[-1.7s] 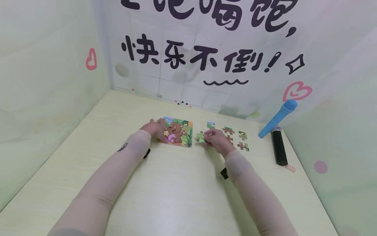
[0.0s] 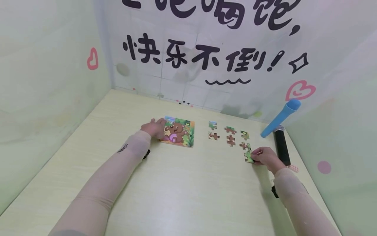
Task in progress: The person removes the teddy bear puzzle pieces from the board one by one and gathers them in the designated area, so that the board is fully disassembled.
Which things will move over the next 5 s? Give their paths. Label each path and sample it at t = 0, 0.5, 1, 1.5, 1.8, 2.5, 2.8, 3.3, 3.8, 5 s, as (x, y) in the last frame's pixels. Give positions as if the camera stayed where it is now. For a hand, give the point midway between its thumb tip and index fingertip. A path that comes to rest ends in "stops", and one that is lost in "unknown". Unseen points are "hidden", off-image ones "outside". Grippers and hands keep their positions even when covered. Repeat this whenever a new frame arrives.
right hand: (253, 157) (254, 157) (251, 149) (221, 138) (199, 136) (184, 136) (184, 136) (183, 134) (180, 135) (188, 135)

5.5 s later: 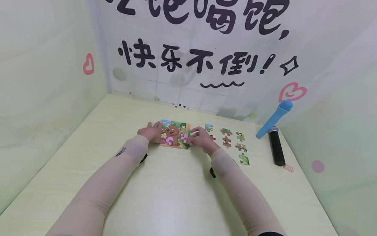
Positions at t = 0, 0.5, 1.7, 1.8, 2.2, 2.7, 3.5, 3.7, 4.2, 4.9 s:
pink and brown puzzle piece: (187, 139) (198, 139) (217, 145) (218, 146) (223, 149) (227, 152) (228, 154) stops
right hand: (191, 137) (202, 138) (222, 143) (223, 144) (228, 146) (232, 149) (233, 151) (234, 151) (232, 148) (198, 139)

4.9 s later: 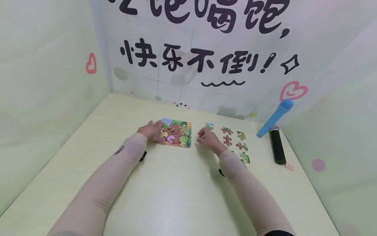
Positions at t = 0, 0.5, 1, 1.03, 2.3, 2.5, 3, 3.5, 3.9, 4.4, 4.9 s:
yellow star corner puzzle piece: (165, 137) (165, 137) (165, 137) (165, 137) (165, 135) (165, 135) (166, 135) (166, 135) (169, 134) (173, 133) (180, 133)
right hand: (198, 138) (179, 134) (173, 136) (173, 136) (168, 135) (166, 135) (166, 135) (169, 134) (172, 132) (176, 131) (182, 132)

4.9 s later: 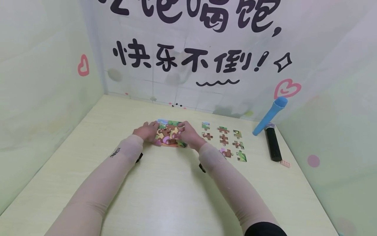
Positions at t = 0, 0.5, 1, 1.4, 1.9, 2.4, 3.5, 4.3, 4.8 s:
yellow star corner puzzle piece: (176, 134) (179, 134) (186, 135) (191, 136) (197, 138) (201, 140) (207, 145) stops
right hand: (178, 132) (182, 133) (188, 134) (193, 135) (200, 136) (206, 139) (210, 143) stops

